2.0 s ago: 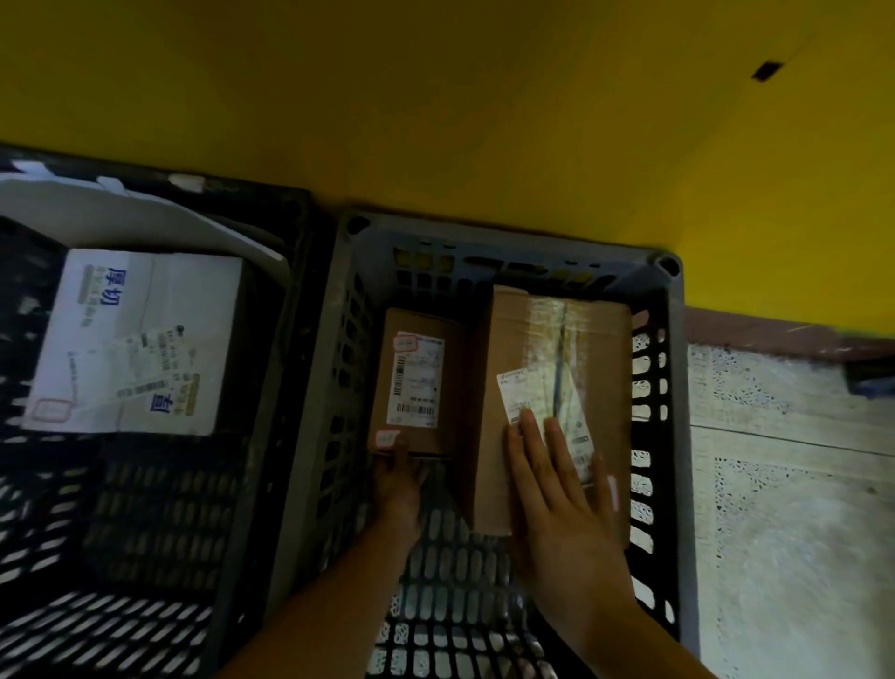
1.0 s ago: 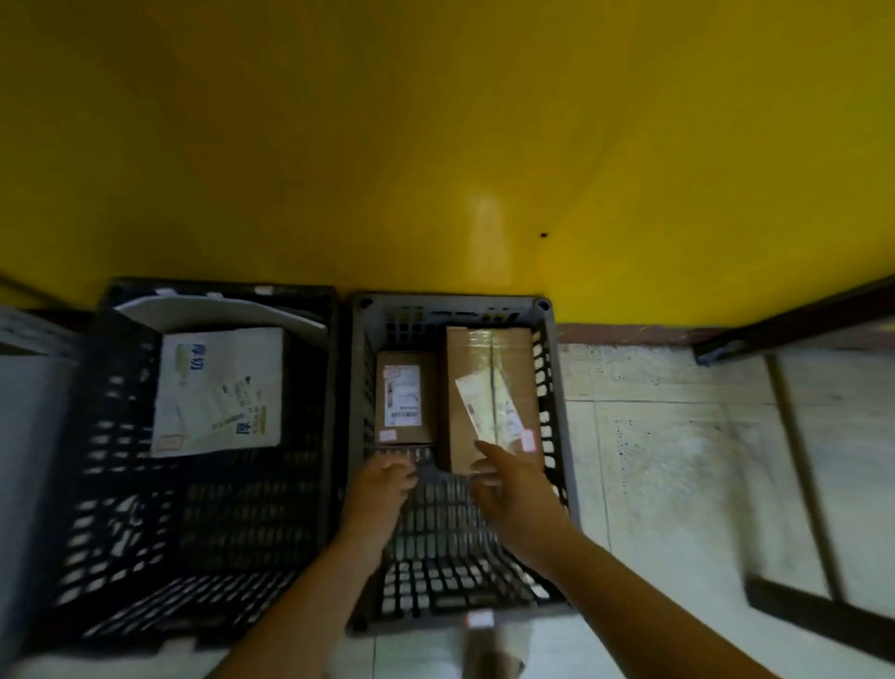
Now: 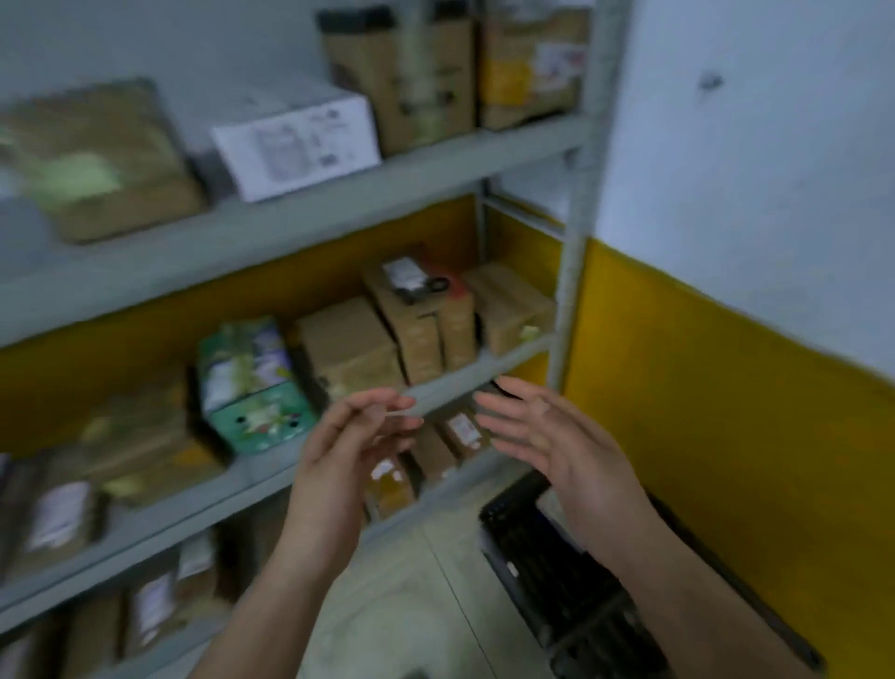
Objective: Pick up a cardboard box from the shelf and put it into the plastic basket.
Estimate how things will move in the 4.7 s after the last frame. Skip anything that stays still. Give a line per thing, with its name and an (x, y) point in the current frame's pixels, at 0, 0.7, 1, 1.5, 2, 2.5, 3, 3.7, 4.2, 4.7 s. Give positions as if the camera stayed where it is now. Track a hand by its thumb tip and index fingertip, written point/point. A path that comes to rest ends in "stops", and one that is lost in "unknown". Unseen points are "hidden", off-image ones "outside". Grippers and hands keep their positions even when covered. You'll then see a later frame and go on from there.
brown cardboard box with red stripe: (105, 161) (105, 161) (105, 161) (99, 147) outside outside outside outside outside outside
left hand: (380, 410)/(397, 402) outside outside outside/(45, 132) outside outside outside outside outside outside
right hand: (528, 403)/(501, 390) outside (67, 140)/(69, 116) (88, 70)/(146, 95) (31, 185)/(23, 140) outside outside outside outside outside

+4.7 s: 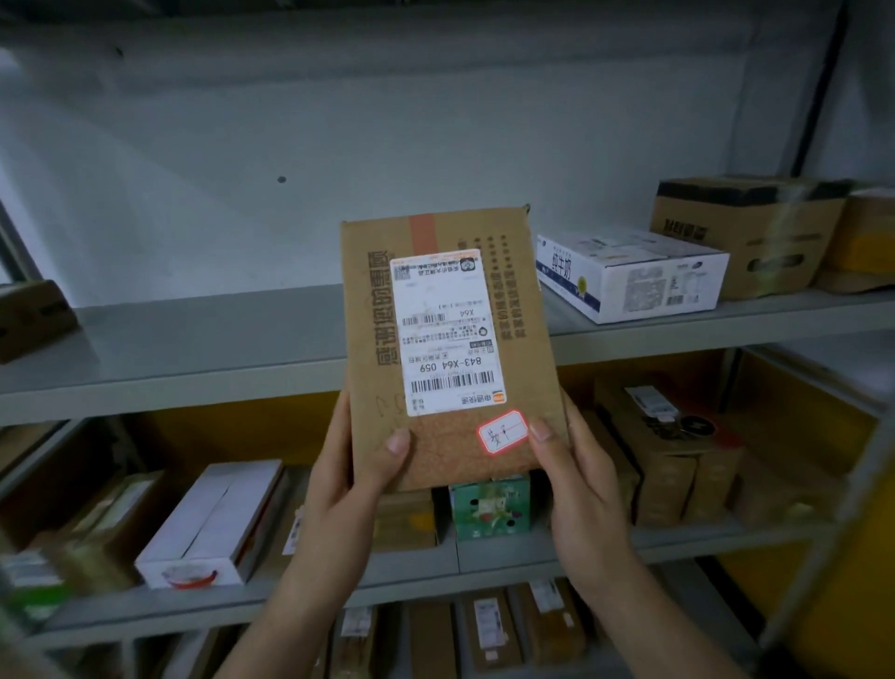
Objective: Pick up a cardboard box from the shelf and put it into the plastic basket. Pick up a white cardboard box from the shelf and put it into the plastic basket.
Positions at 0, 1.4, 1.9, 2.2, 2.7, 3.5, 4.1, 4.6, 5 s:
brown cardboard box with red stripe: (447, 347) outside outside outside outside outside stops
left hand: (410, 430)/(384, 368) outside outside outside outside outside (873, 561)/outside (882, 416)/outside (791, 346)/(797, 330)
right hand: (534, 418)/(521, 375) outside outside outside outside outside outside outside outside

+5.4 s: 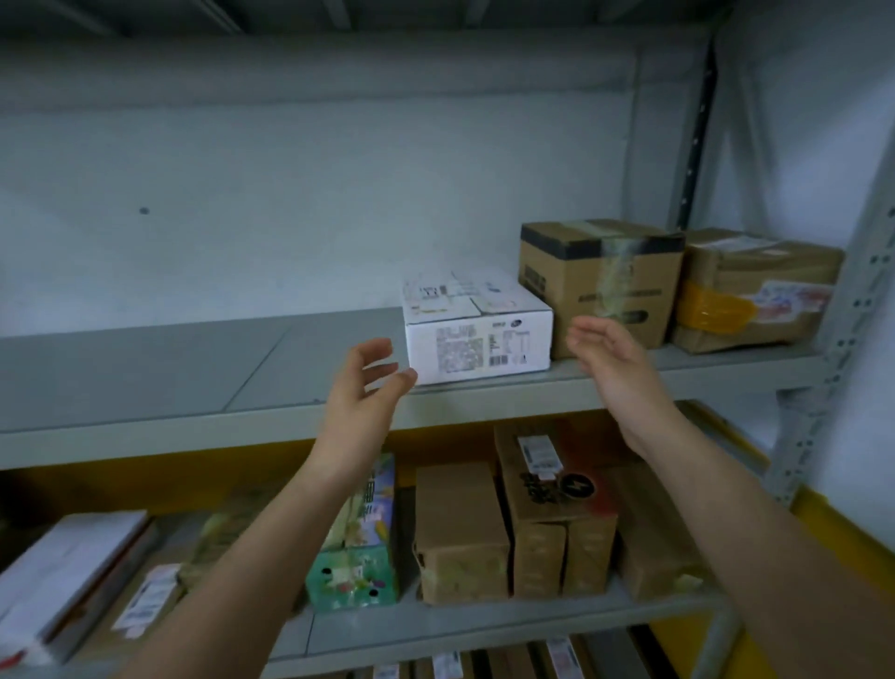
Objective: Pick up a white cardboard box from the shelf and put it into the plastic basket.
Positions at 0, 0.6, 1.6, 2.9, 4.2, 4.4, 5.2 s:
white cardboard milk box: (475, 328) (461, 323) (535, 456) outside outside outside outside
left hand: (410, 366)/(395, 340) (419, 310)/(418, 324) (434, 667)/(423, 547) outside outside outside outside
right hand: (566, 333)/(565, 318) (539, 312)/(525, 331) (683, 660)/(689, 572) outside outside outside outside

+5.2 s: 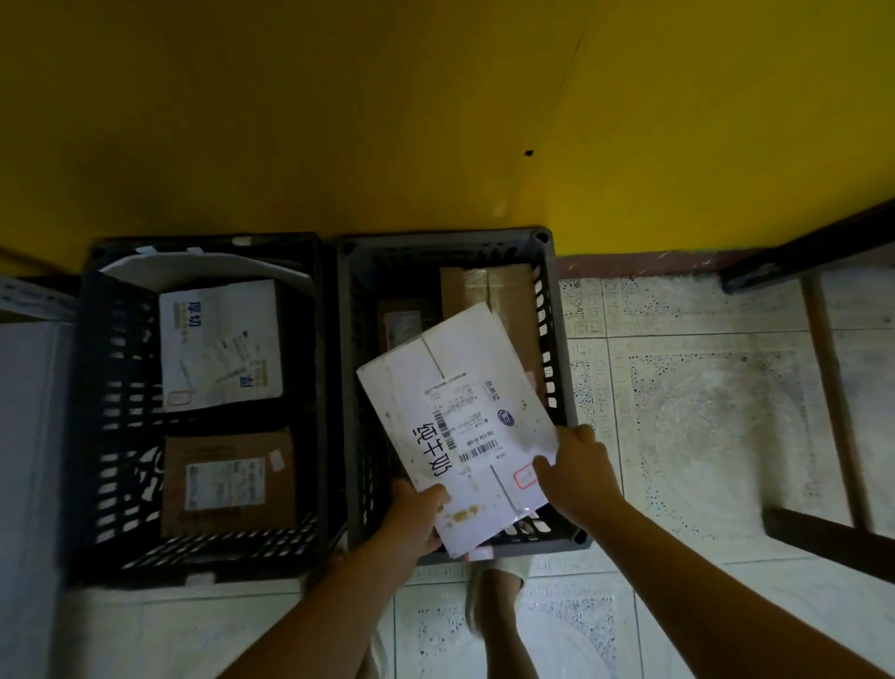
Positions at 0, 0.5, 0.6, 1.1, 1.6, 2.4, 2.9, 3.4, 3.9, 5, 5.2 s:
white cardboard milk box: (459, 427) (440, 441) (438, 444) (427, 354) (419, 331) (417, 338) (431, 367) (394, 378) (478, 503) (478, 481) (483, 407)
left hand: (448, 502)/(430, 486) (403, 485)/(382, 458) (402, 499)/(379, 469) (389, 419)/(373, 393) (368, 397)/(359, 369) (367, 408)/(365, 386) (377, 453)/(362, 414) (332, 460)/(319, 419) (414, 590)/(409, 538) (401, 545)/(419, 513) (403, 478)/(416, 447)
right hand: (535, 455)/(548, 432) (495, 498)/(509, 474) (495, 495)/(509, 469) (483, 418)/(498, 385) (470, 408)/(490, 372) (474, 415)/(487, 378) (495, 450)/(500, 418) (471, 466)/(472, 427) (571, 565)/(565, 528) (572, 525)/(567, 498) (573, 476)/(568, 449)

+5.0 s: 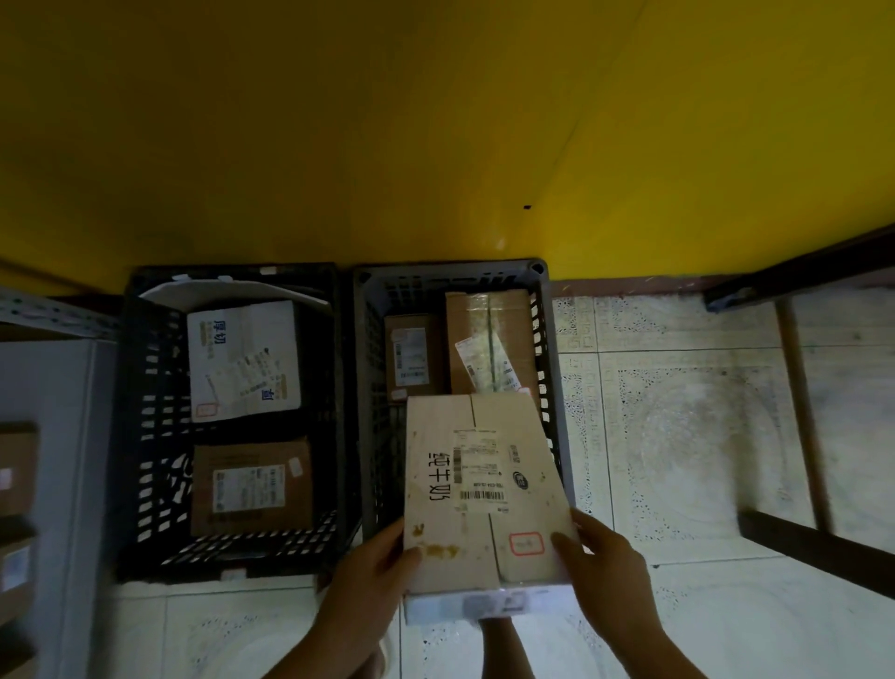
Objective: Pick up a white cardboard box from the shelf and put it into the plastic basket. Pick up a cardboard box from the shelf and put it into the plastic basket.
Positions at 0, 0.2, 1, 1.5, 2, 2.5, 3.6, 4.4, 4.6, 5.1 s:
white cardboard milk box: (484, 497) (487, 440) (492, 359) stops
left hand: (417, 546)/(433, 519) (419, 490)/(430, 465) (416, 418)/(414, 395) unknown
right hand: (561, 530)/(557, 506) (562, 489)/(558, 465) (545, 429)/(540, 407) unknown

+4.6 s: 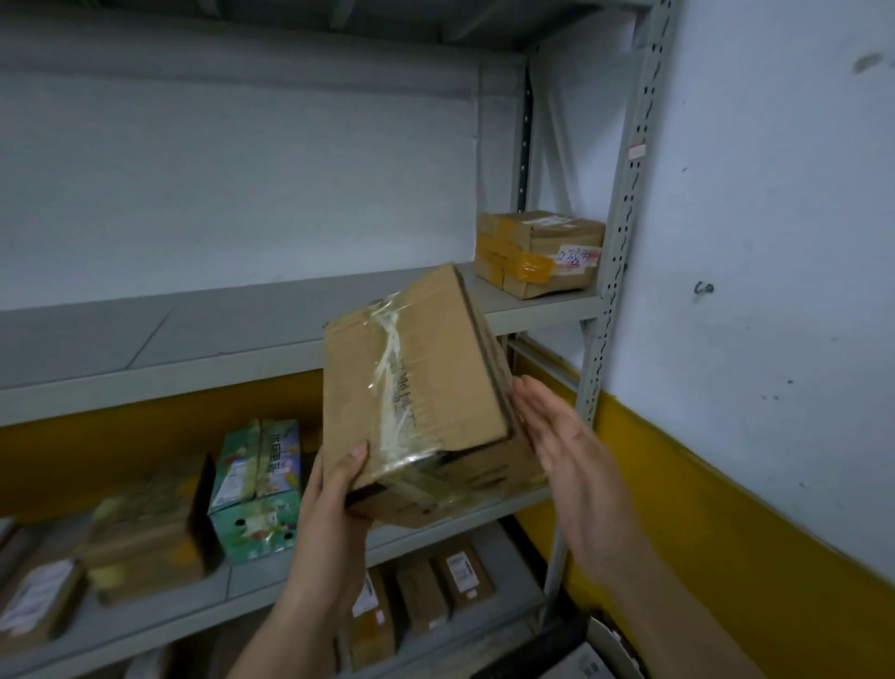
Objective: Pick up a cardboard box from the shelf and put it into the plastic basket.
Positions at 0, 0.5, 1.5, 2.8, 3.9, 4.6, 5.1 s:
brown cardboard box with black trim: (424, 399) (448, 421) (490, 398) (592, 586) (594, 653) (598, 632) (598, 632)
left hand: (363, 441)/(364, 425) (359, 476)/(334, 432) (381, 473)/(416, 450) (561, 568)/(565, 556) (562, 634)/(561, 623) (539, 573)/(551, 575) (500, 400)/(512, 389)
right hand: (546, 420)/(527, 379) (559, 452)/(543, 428) (588, 483)/(571, 432) (605, 623)/(613, 614) outside (611, 619)/(600, 610) (587, 431)/(569, 422)

